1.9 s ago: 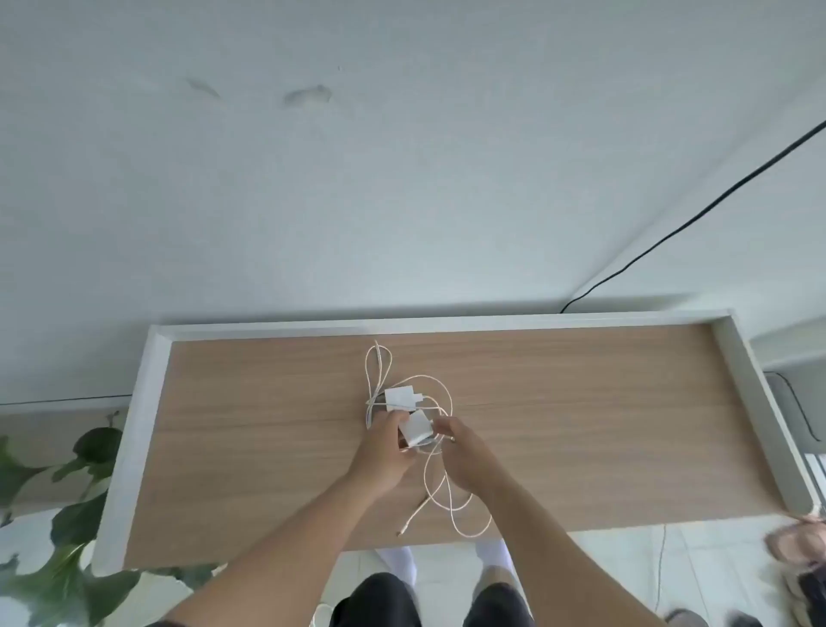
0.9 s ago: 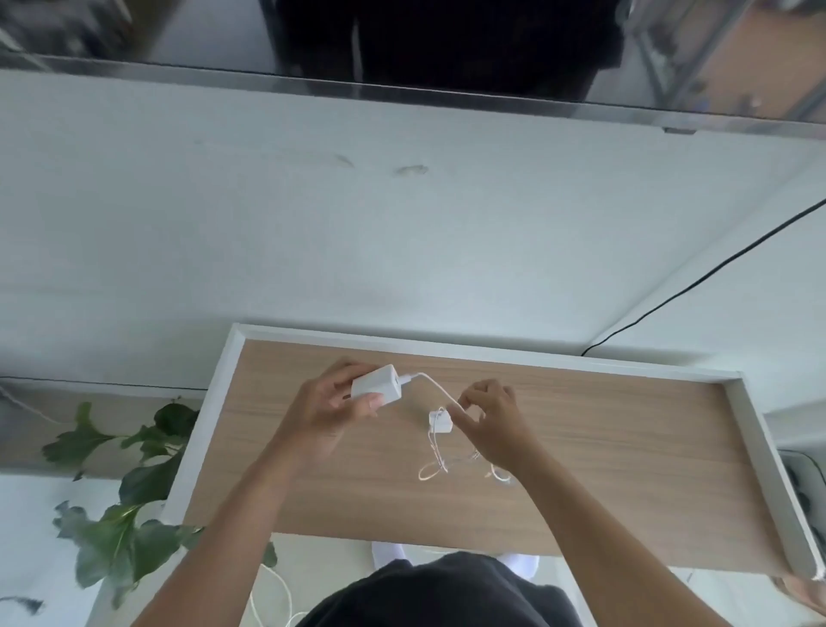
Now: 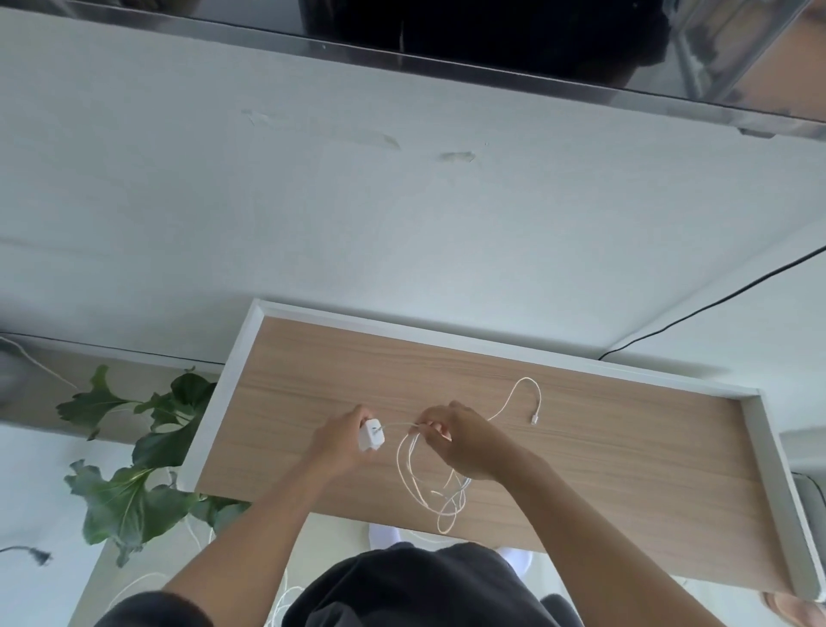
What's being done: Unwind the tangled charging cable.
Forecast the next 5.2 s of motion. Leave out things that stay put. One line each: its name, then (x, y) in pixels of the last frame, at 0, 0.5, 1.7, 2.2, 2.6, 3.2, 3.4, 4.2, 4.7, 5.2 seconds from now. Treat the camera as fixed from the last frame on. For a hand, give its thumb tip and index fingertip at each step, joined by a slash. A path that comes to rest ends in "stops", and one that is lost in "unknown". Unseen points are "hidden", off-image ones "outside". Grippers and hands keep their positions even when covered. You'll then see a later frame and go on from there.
white charger with long cable: (372, 434) (396, 435) (382, 430) (371, 394) (377, 411) (374, 430) (375, 435) (378, 385) (388, 468) (390, 437)
white charger with shorter cable: (445, 472) (433, 472) (427, 418) (423, 404) (424, 406) (425, 407) (425, 410) (429, 421) (436, 431) (432, 432)
left hand: (376, 450)/(371, 425) (383, 427)/(392, 435) (404, 386)/(406, 398) (356, 351)/(356, 373) (397, 360)/(406, 372) (399, 361)/(407, 380) (398, 360)/(405, 382) (385, 390)/(390, 406) (418, 394)/(397, 409) (399, 360)/(399, 382)
right hand: (420, 424)/(414, 431) (411, 419)/(407, 421) (442, 395)/(438, 393) (474, 409)/(476, 409) (454, 411)/(466, 408) (451, 391)/(470, 379) (440, 395)/(456, 399) (475, 372)/(465, 379) (455, 389)/(455, 401) (459, 397)/(461, 403)

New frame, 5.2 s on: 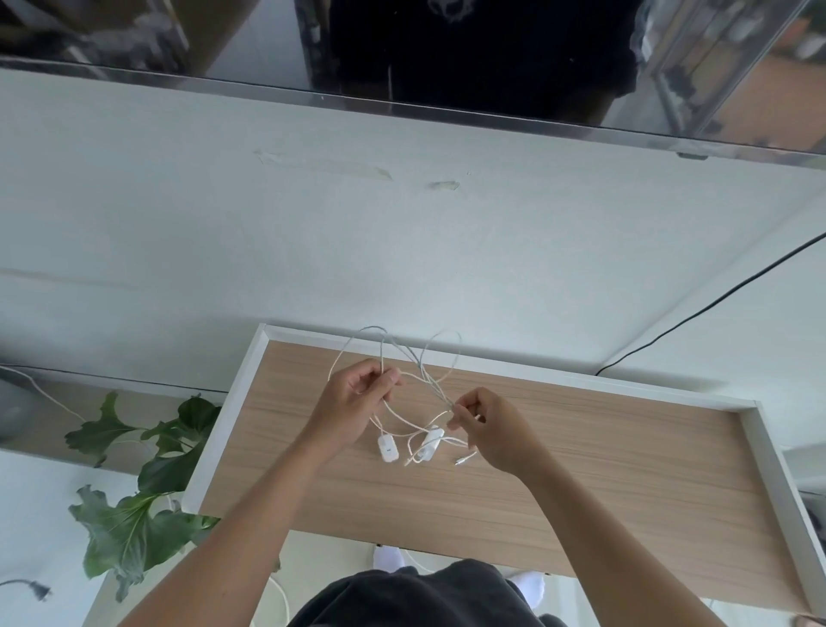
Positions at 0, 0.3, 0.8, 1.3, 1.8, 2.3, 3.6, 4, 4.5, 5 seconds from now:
white charger with long cable: (388, 447) (353, 421) (325, 454) (319, 451) (318, 429) (314, 430) (337, 448) (367, 434) (379, 430) (381, 432)
white charger with shorter cable: (430, 443) (437, 450) (442, 445) (443, 443) (448, 433) (446, 433) (446, 446) stops
left hand: (396, 372)/(396, 392) (360, 351)/(362, 375) (361, 378)/(314, 369) (435, 357)/(436, 360) (445, 370)/(443, 380) (414, 346)/(410, 348) (409, 350)/(418, 367) (359, 308)/(372, 316) (404, 309)/(421, 354) (479, 355)/(485, 335)
right hand: (455, 408)/(457, 414) (505, 415)/(501, 421) (492, 399)/(485, 399) (473, 393)/(469, 393) (459, 380)/(468, 372) (467, 384)/(462, 385) (473, 402)/(470, 392) (504, 421)/(502, 431) (497, 390)/(490, 399) (469, 398)/(476, 384)

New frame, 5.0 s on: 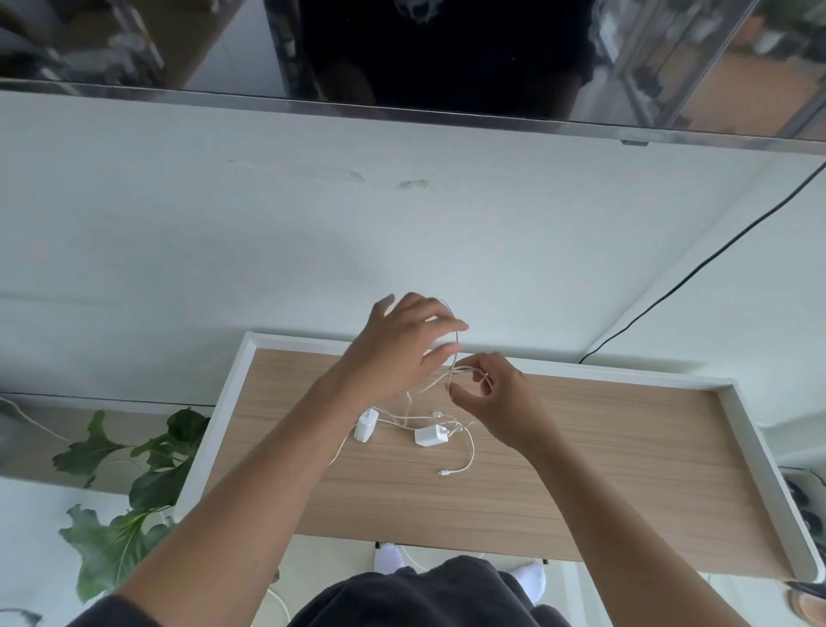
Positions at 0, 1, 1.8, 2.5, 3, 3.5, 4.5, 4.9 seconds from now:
white charger with long cable: (366, 424) (383, 430) (389, 428) (392, 429) (395, 433) (396, 431) (427, 432) (441, 430)
white charger with shorter cable: (431, 436) (434, 440) (435, 429) (441, 434) (446, 429) (451, 436) (457, 436) (469, 429)
left hand: (456, 343)/(462, 325) (415, 260)/(403, 253) (447, 359)/(442, 350) (408, 289)/(417, 297) (451, 375)/(440, 386) (444, 302)/(451, 322) (450, 295)/(457, 315) (425, 325)/(437, 285)
right hand: (451, 387)/(457, 373) (478, 393)/(470, 397) (454, 367)/(456, 369) (475, 401)/(477, 407) (464, 383)/(465, 388) (476, 401)/(478, 408) (476, 405)/(478, 411) (479, 389)/(481, 397)

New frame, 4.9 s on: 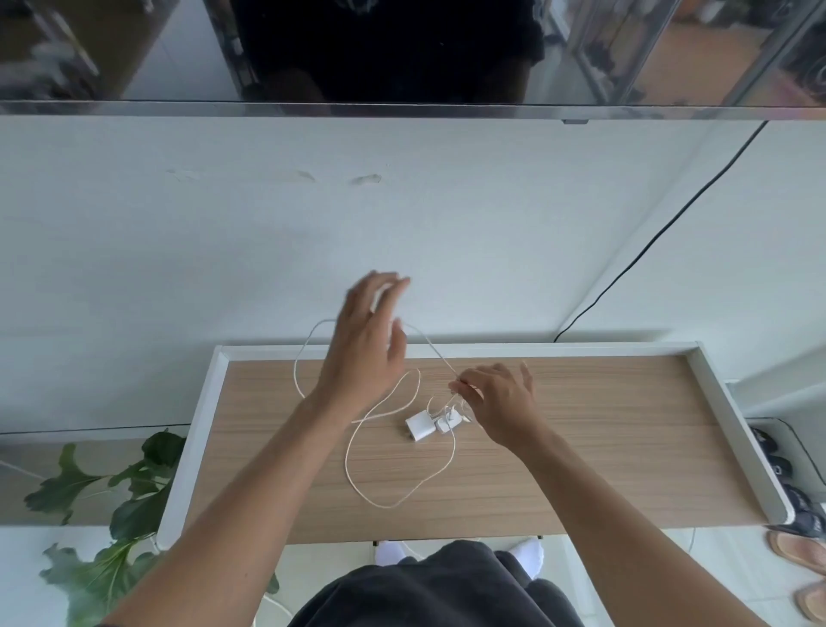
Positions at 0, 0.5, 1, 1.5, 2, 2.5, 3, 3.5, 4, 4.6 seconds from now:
white charger with long cable: (419, 425) (418, 424) (419, 424) (422, 422) (431, 417) (429, 415) (423, 417) (414, 426) (377, 390) (277, 358)
white charger with shorter cable: (448, 420) (446, 420) (448, 421) (451, 426) (463, 434) (467, 452) stops
left hand: (392, 322)/(400, 281) (419, 325)/(428, 342) (363, 299)/(364, 270) (426, 346)/(434, 359) (408, 291)/(420, 313) (407, 340)/(418, 347) (338, 390)/(339, 401) (341, 436)/(355, 434) (374, 378)/(370, 371) (267, 355)/(269, 353)
right hand: (454, 379)/(457, 388) (442, 363)/(444, 370) (459, 371)/(463, 381) (463, 367)/(468, 375) (478, 388)/(489, 412) (493, 415)/(503, 385) (448, 420)/(449, 412) (436, 432)/(421, 414) (377, 409)/(382, 375) (436, 340)/(455, 356)

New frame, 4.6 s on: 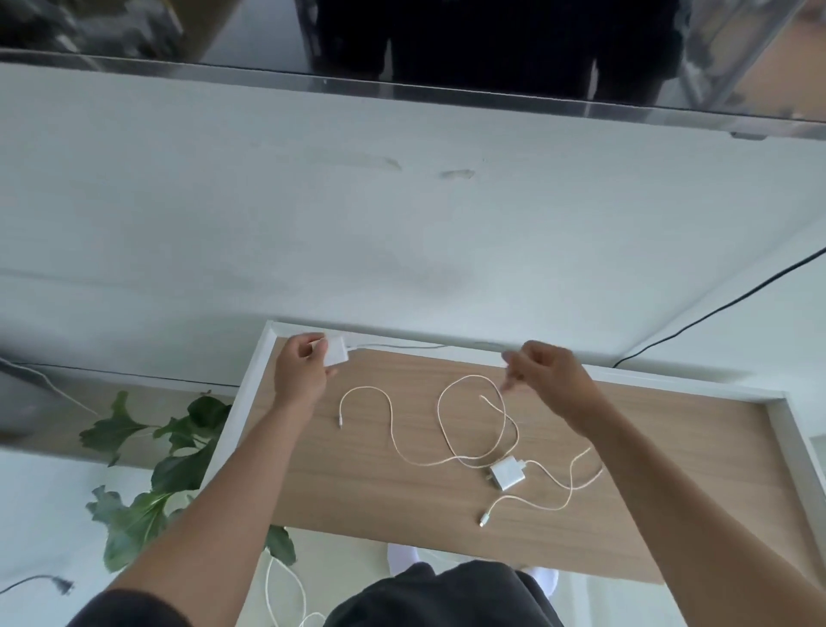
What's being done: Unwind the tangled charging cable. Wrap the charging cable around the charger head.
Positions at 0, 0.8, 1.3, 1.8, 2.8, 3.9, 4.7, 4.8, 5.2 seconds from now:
white charger with long cable: (332, 350) (307, 387) (305, 384) (308, 386) (360, 397) (309, 385) stops
white charger with shorter cable: (507, 473) (507, 473) (507, 473) (507, 473) (507, 473) (507, 473) (511, 470) (509, 472) (526, 470)
left hand: (320, 343)/(321, 341) (296, 389)/(303, 387) (393, 336)/(403, 345) (449, 343)/(454, 313) (703, 444)/(687, 498) (407, 379)/(401, 376) (521, 477)/(499, 457) (519, 489)/(500, 462) (531, 485)/(524, 461)
right hand: (502, 357)/(521, 378) (472, 363)/(455, 370) (474, 351)/(467, 368) (559, 371)/(549, 384) (749, 372)/(733, 387) (691, 402)/(675, 405) (578, 471)/(571, 458) (569, 475)/(562, 461) (563, 467)/(553, 448)

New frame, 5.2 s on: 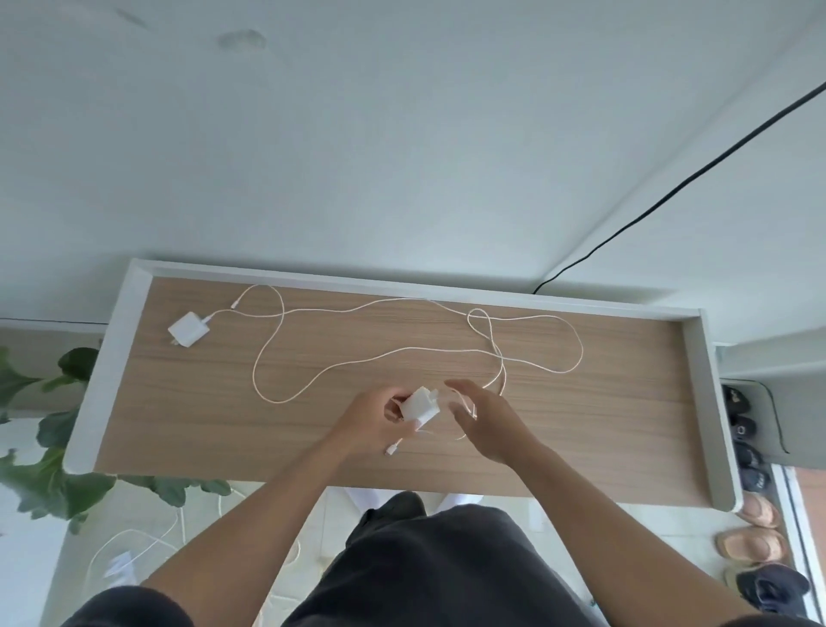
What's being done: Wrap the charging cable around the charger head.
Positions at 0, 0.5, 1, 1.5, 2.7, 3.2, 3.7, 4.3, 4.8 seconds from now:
white charger with shorter cable: (419, 407) (337, 310) (294, 266) (303, 300) (301, 318) (344, 365) (343, 316) (340, 358) (352, 334)
left hand: (417, 424)/(416, 399) (329, 324)/(346, 318) (279, 279)/(290, 270) (279, 318)/(284, 304) (288, 339)/(280, 312) (318, 363)/(331, 321) (305, 328)/(317, 302) (308, 350)/(318, 323) (312, 342)/(322, 315)
right hand: (454, 403)/(448, 383) (419, 361)/(414, 384) (405, 375)/(427, 338) (334, 307)/(322, 308) (334, 369)/(323, 377) (339, 334)/(335, 334) (345, 343)/(343, 377) (324, 333)/(334, 346) (347, 311)/(342, 339)

